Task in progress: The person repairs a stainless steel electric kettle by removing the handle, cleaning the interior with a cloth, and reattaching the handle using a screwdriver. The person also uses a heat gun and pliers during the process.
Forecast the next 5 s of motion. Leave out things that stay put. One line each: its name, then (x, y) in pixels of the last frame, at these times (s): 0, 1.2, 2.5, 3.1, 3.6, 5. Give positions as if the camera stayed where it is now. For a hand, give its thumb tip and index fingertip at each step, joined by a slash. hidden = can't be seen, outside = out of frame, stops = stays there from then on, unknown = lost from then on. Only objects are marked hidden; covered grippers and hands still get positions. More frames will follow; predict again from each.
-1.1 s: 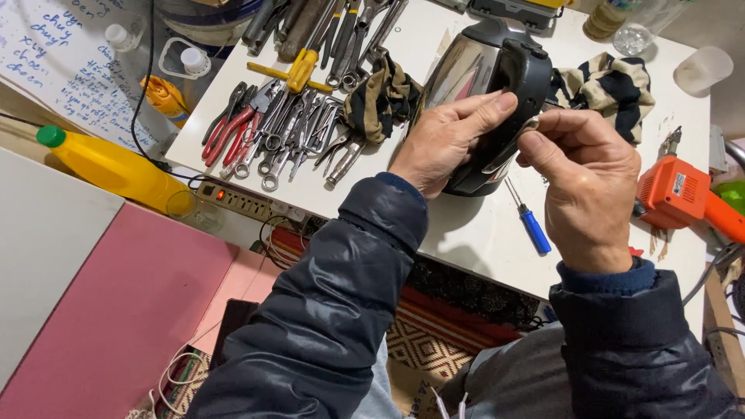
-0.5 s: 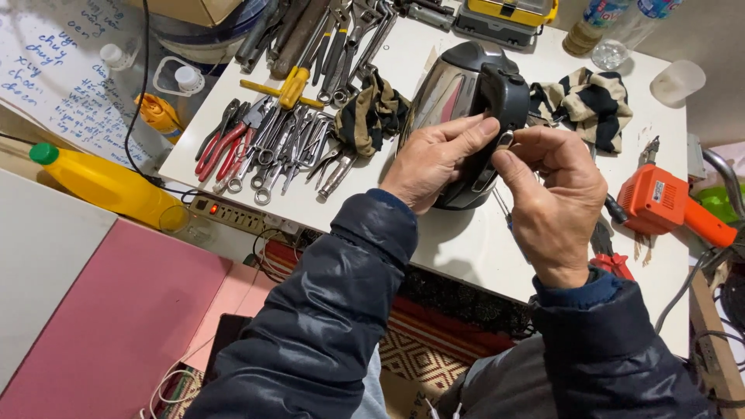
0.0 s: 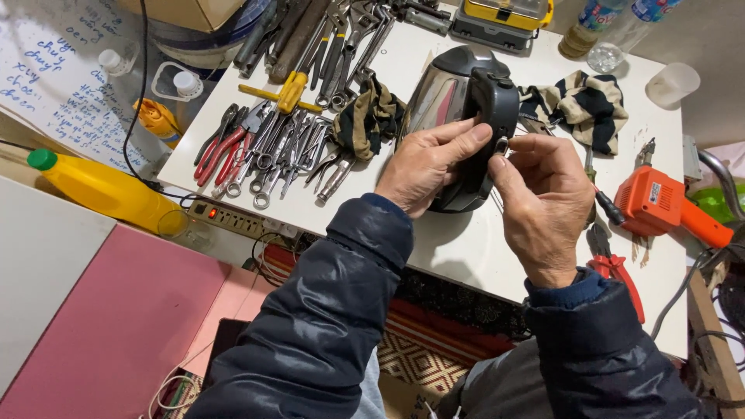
stainless steel electric kettle with black handle: (459, 122) (458, 127) (461, 130) (469, 131) (465, 135) (463, 138)
kettle handle cover strip: (494, 163) (498, 167) (508, 156) (520, 165) (519, 173) (504, 183)
left hand: (485, 131)/(490, 118) (481, 122)/(493, 108) (500, 188)/(516, 111) (502, 199)/(516, 123) (495, 211)/(518, 125) (479, 210)/(499, 137)
right hand: (497, 157)/(513, 143) (510, 157)/(526, 151) (514, 152)/(529, 134) (518, 157)/(542, 133) (532, 155)/(539, 143) (519, 158)/(536, 134)

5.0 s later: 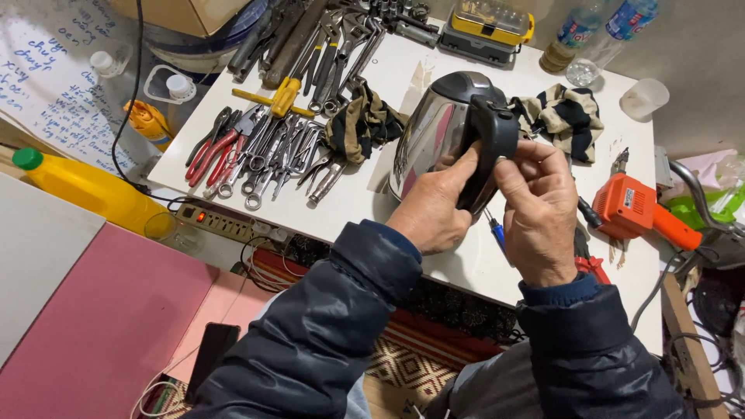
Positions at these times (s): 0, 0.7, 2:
stainless steel electric kettle with black handle: (449, 142) (429, 145) (437, 156)
kettle handle cover strip: (488, 184) (456, 201) (442, 209)
left hand: (465, 211)/(483, 142) (439, 222)/(451, 162) (454, 183)/(462, 206)
right hand: (501, 160)/(516, 139) (452, 200)/(475, 155) (505, 244)/(524, 231)

